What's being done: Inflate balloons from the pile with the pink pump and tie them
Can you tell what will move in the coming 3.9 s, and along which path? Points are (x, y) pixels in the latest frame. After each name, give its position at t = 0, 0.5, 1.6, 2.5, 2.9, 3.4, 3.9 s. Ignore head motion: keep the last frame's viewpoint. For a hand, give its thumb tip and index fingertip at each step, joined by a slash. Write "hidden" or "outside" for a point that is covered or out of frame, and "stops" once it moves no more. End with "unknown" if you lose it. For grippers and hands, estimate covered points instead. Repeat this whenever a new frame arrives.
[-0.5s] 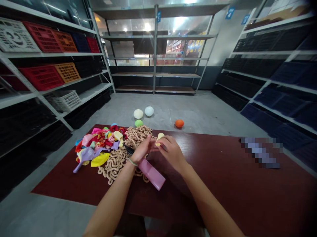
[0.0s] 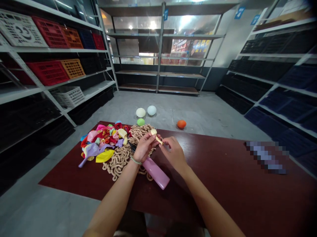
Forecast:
pale yellow balloon: (155, 134) (145, 127) (125, 134) (124, 134) (125, 134) (125, 139) (109, 130)
pink balloon pump: (155, 171) (155, 171) (164, 149) (162, 148) (162, 149) (156, 152) (163, 150)
left hand: (156, 135)/(157, 135) (152, 133)/(147, 130) (135, 132)/(135, 132) (137, 132)/(134, 132) (140, 133)/(137, 133) (132, 131)/(136, 134) (123, 126)/(126, 132)
right hand: (161, 145)/(161, 144) (156, 149)/(159, 145) (167, 154)/(164, 142) (165, 154)/(163, 142) (164, 154)/(163, 141) (160, 158)/(157, 143) (168, 155)/(167, 143)

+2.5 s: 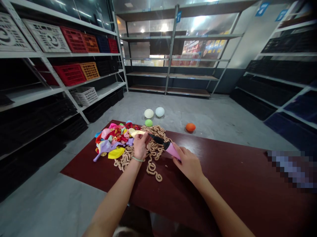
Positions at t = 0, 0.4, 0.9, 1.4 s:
pale yellow balloon: (136, 133) (136, 133) (136, 139) (122, 129)
pink balloon pump: (173, 150) (173, 151) (167, 154) (173, 152)
left hand: (148, 132)/(145, 132) (151, 133)/(148, 134) (144, 131)/(147, 134) (135, 126)/(137, 132)

